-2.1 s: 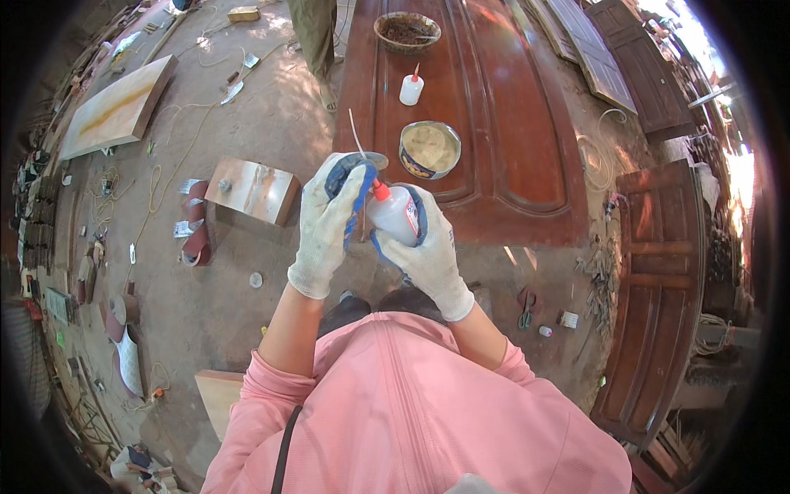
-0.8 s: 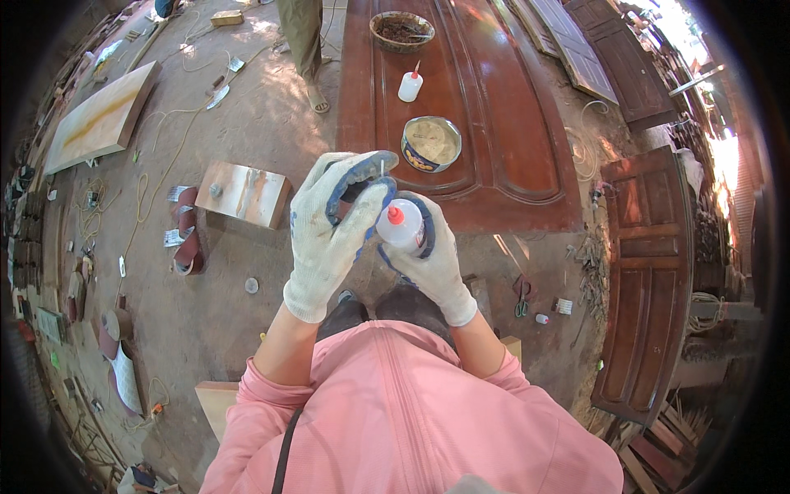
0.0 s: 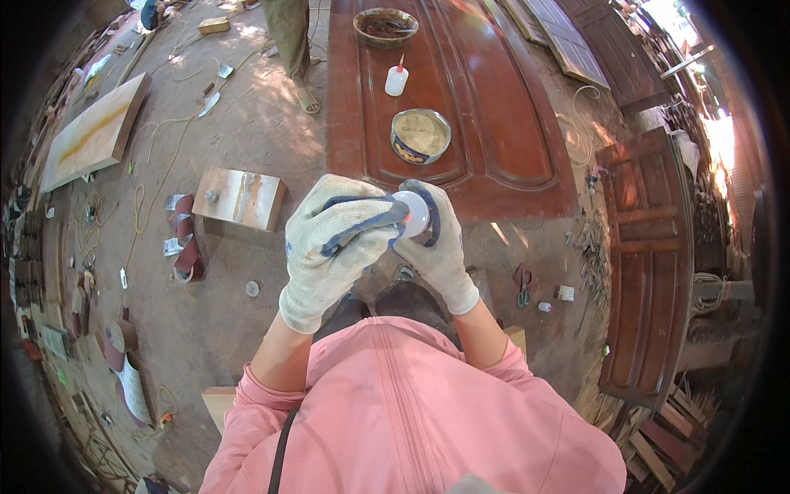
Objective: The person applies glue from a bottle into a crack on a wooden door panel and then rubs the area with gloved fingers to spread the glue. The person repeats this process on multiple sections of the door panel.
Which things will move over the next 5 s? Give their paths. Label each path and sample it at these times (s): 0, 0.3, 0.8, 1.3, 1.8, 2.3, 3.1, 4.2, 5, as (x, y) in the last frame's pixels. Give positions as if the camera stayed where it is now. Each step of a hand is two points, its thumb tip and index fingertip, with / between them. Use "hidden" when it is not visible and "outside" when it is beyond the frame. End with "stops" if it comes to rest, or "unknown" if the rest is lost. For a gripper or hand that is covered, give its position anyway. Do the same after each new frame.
white glue bottle with red cap and long nozzle: (411, 215) (397, 221) (392, 250) (467, 266) (500, 272) (499, 272) (512, 270) (515, 287) (434, 253)
green-handled scissors: (522, 288) (522, 288) (522, 288) (522, 288) (522, 288) (519, 288) (537, 280) (517, 269) (517, 269)
left hand: (390, 242)/(390, 208) (370, 212)/(367, 177) (397, 265)/(403, 225) (472, 281)/(475, 250) (506, 276)/(501, 262) (505, 275)/(501, 265) (517, 277)/(514, 265) (521, 294)/(521, 276) (315, 214)/(305, 203)
right hand: (397, 236)/(412, 185) (385, 242)/(409, 197) (388, 272)/(410, 243) (501, 335)/(498, 341) (505, 315)/(511, 311) (511, 300)/(519, 292) (533, 282)/(541, 275) (511, 297)/(507, 287) (428, 258)/(432, 239)

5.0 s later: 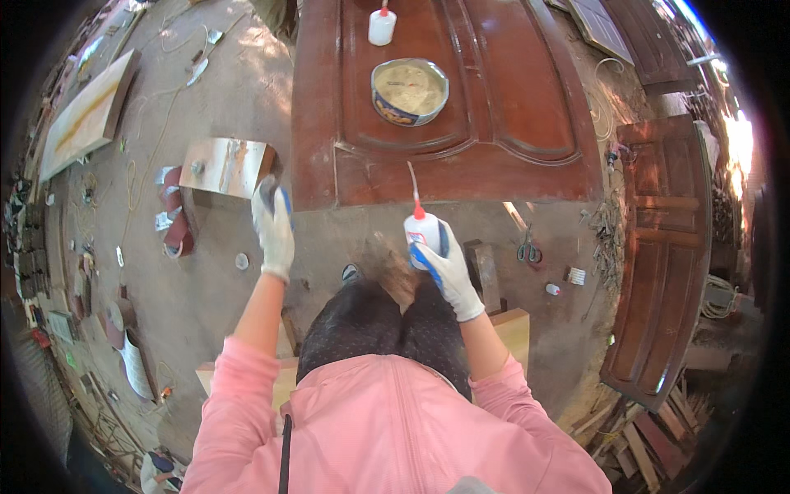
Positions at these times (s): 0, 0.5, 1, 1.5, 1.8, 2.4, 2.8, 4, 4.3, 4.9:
white glue bottle with red cap and long nozzle: (422, 238) (382, 221) (380, 211) (379, 208) (380, 207) (381, 205) (382, 205) (382, 217) stops
left hand: (278, 192)/(269, 179) (299, 170)/(301, 178) stops
right hand: (413, 246)/(421, 220) (368, 228)/(387, 211) (364, 218)/(389, 209) (364, 215)/(390, 204) (366, 215)/(392, 204) (365, 213)/(394, 199) (366, 213)/(395, 202) (370, 224)/(393, 211) (371, 229)/(392, 217) (372, 232)/(396, 214)

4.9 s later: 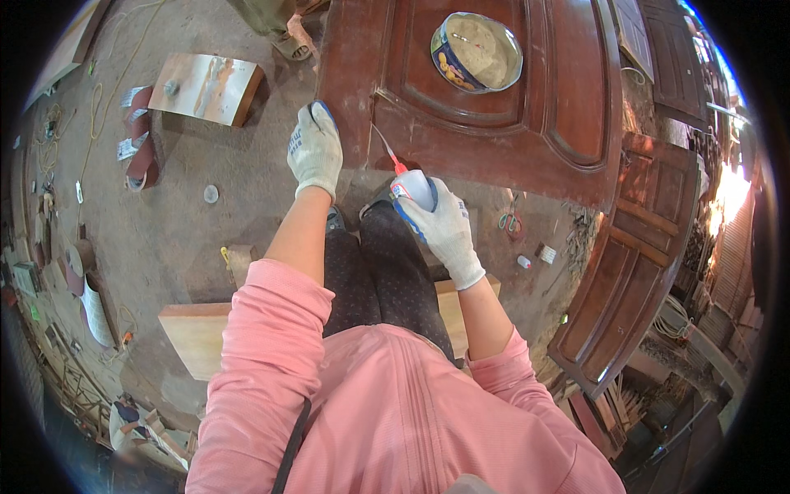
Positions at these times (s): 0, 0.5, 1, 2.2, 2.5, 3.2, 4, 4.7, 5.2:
white glue bottle with red cap and long nozzle: (412, 190) (414, 199) (412, 201) (416, 220) (416, 222) (404, 189) (299, 134) (326, 81) (330, 75)
left hand: (319, 107)/(314, 113) (320, 106)/(312, 113) (318, 105)/(313, 114) (319, 103)/(313, 113) (319, 104)/(314, 113) (358, 186)/(337, 155) (328, 135)/(297, 117) (355, 93)/(322, 69) (360, 90)/(324, 66)
right hand: (399, 200)/(422, 182) (402, 209)/(423, 191) (396, 215)/(423, 192) (401, 229)/(425, 211) (400, 232)/(424, 213) (395, 211)/(417, 169) (451, 35)/(456, 33) (377, 176)/(378, 155) (357, 192)/(381, 149)

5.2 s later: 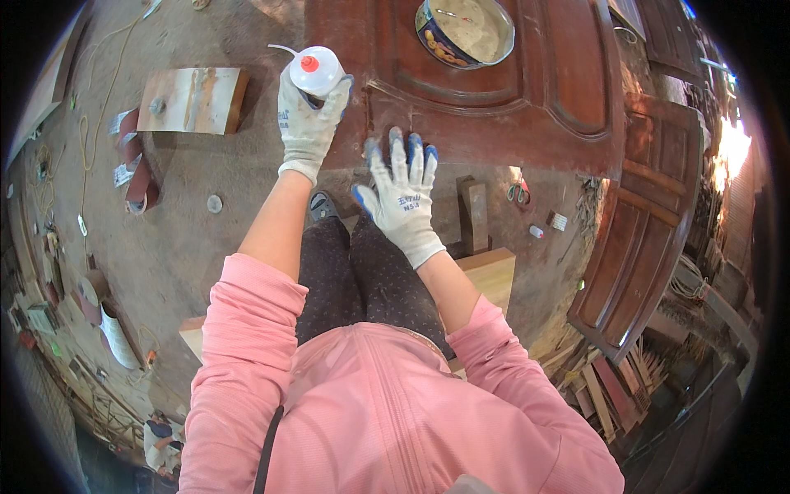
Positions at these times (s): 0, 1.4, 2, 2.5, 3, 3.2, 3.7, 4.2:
white glue bottle with red cap and long nozzle: (316, 72) (315, 69) (317, 69) (316, 68) (334, 188) (315, 177) (304, 98) (302, 101)
left hand: (351, 83)/(309, 63) (353, 81)/(308, 60) (354, 83)/(309, 60) (352, 82)/(307, 59) (361, 203)/(334, 177) (346, 187)/(317, 165) (334, 99)/(296, 91) (336, 103)/(294, 91)
right hand: (361, 187)/(380, 140) (363, 194)/(380, 147) (358, 176)/(391, 128) (406, 178)/(411, 176) (377, 204)/(383, 179) (449, 121)/(457, 116) (452, 20)/(461, 18) (379, 107)/(378, 85)

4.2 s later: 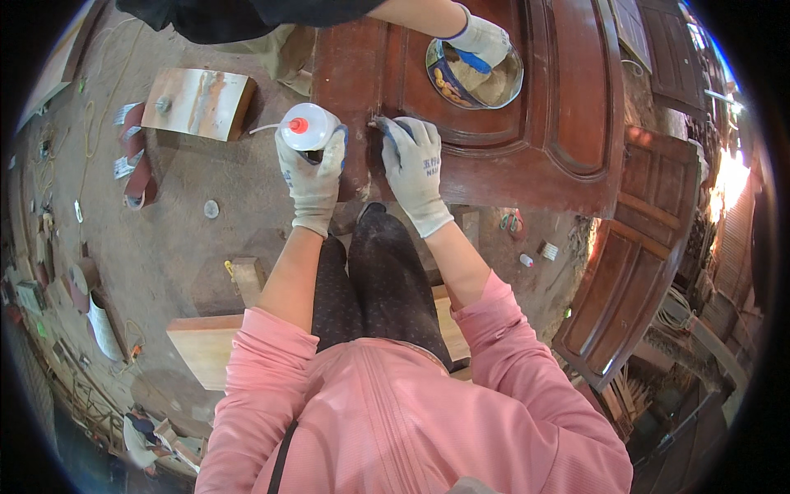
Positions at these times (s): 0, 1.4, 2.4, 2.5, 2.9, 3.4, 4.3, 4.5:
white glue bottle with red cap and long nozzle: (306, 128) (308, 131) (308, 128) (305, 129) (305, 128) (307, 127) (412, 199) (409, 197)
left hand: (339, 134)/(299, 116) (340, 136)/(304, 123) (340, 134)/(305, 121) (340, 134)/(304, 122) (338, 133)/(303, 120) (340, 132)/(305, 118) (315, 119)/(302, 111) (313, 118)/(302, 110)
right hand: (381, 140)/(382, 118) (373, 153)/(390, 113) (382, 153)/(392, 112) (377, 165)/(387, 123) (368, 160)/(369, 119) (388, 159)/(404, 137) (399, 217)/(425, 188) (397, 216)/(423, 190)

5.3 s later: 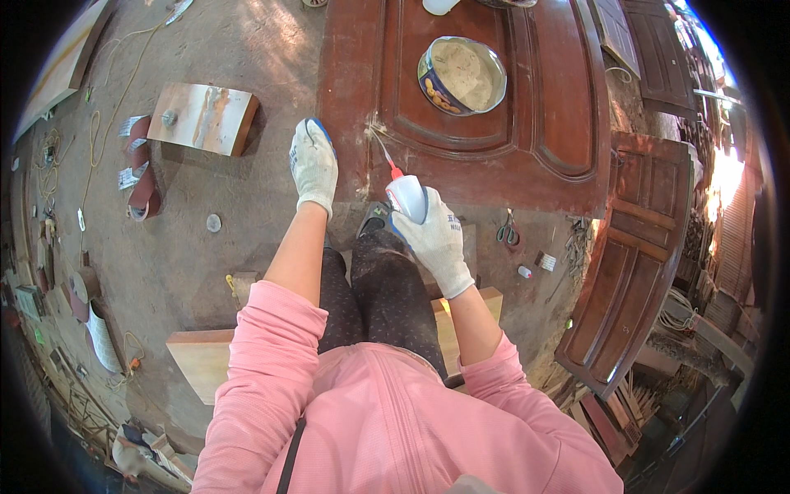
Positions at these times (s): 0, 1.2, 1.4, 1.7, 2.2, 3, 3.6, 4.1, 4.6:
white glue bottle with red cap and long nozzle: (407, 198) (406, 200) (408, 204) (410, 216) (411, 250) (407, 256) (407, 260) (408, 253) (408, 250)
right hand: (393, 216)/(419, 196) (394, 219)/(419, 199) (396, 222)/(421, 202) (398, 233)/(421, 211) (399, 268)/(421, 240) (396, 274)/(419, 248) (396, 279)/(421, 249) (397, 271)/(420, 243) (397, 267)/(418, 245)

